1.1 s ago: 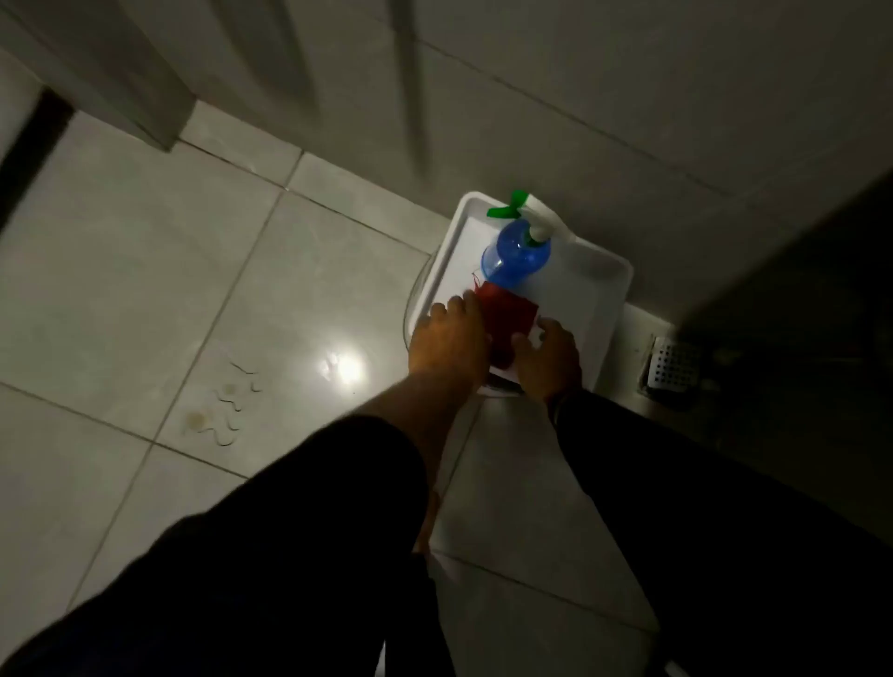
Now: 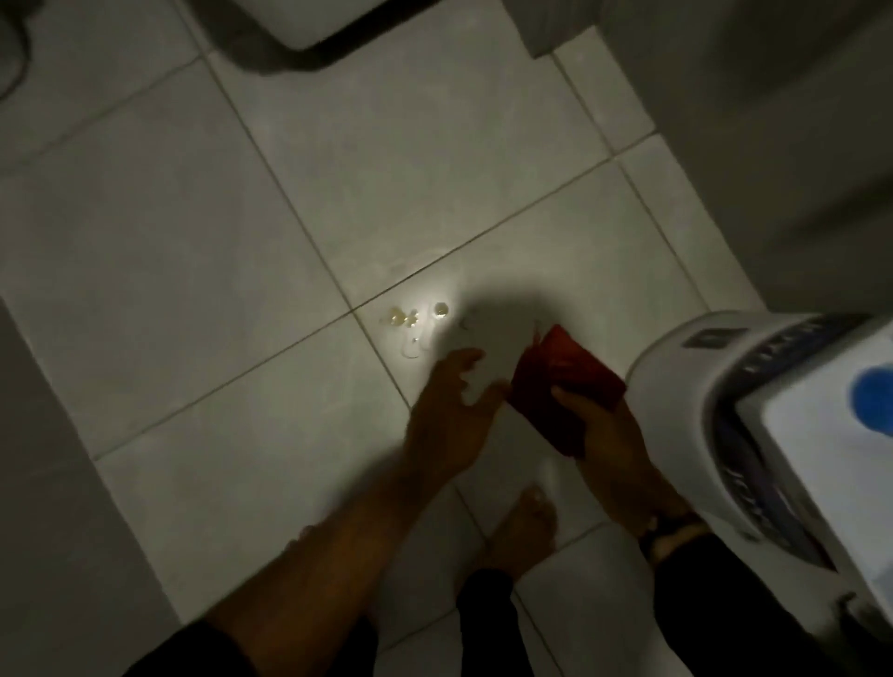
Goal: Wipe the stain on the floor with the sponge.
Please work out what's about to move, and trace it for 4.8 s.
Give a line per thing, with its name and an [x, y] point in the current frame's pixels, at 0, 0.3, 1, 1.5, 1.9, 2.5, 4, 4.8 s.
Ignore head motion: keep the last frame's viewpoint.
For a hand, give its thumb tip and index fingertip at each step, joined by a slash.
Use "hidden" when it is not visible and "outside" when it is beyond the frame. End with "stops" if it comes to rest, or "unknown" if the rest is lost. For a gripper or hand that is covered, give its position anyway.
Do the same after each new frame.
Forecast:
red cloth sponge: [565, 388] [433, 287] [411, 358] [430, 308] [480, 292] [413, 295] [371, 318] [413, 407]
left hand: [490, 380]/[468, 351] [366, 366]/[336, 338] [359, 373]/[337, 343] [359, 373]/[337, 341] [360, 375]/[338, 344] [359, 374]/[337, 342] [357, 375]/[338, 344] [360, 380]/[342, 350]
right hand: [543, 390]/[535, 360] [432, 309]/[430, 277] [394, 362]/[391, 327] [418, 324]/[422, 290] [467, 308]/[481, 271] [410, 316]/[405, 275] [371, 347]/[364, 317] [402, 419]/[393, 396]

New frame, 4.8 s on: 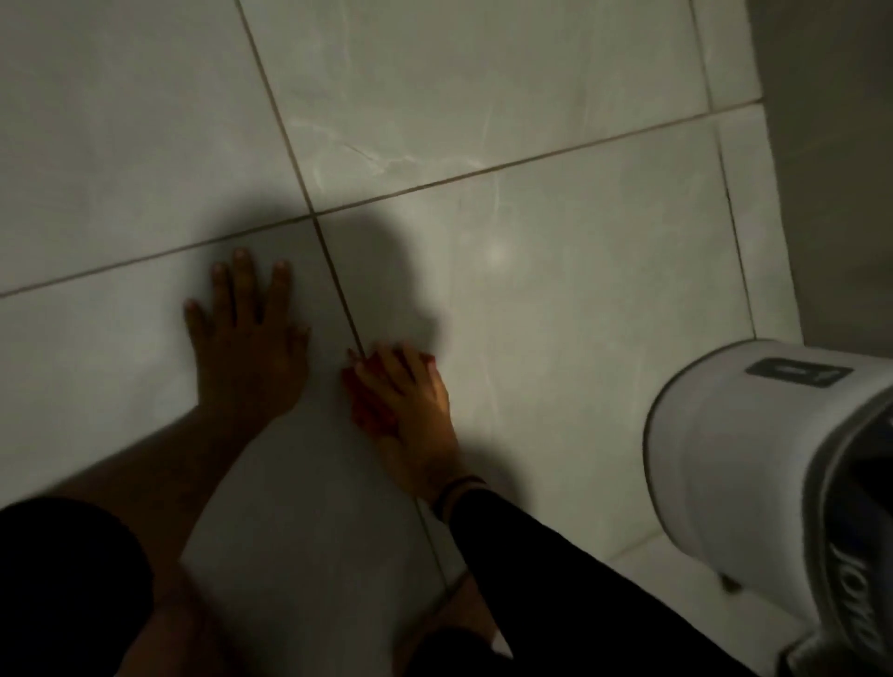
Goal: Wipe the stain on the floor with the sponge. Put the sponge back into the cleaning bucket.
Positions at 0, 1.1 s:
red cloth sponge: [386, 392] outside
left hand: [303, 333]/[279, 279] outside
right hand: [367, 409]/[356, 370] outside

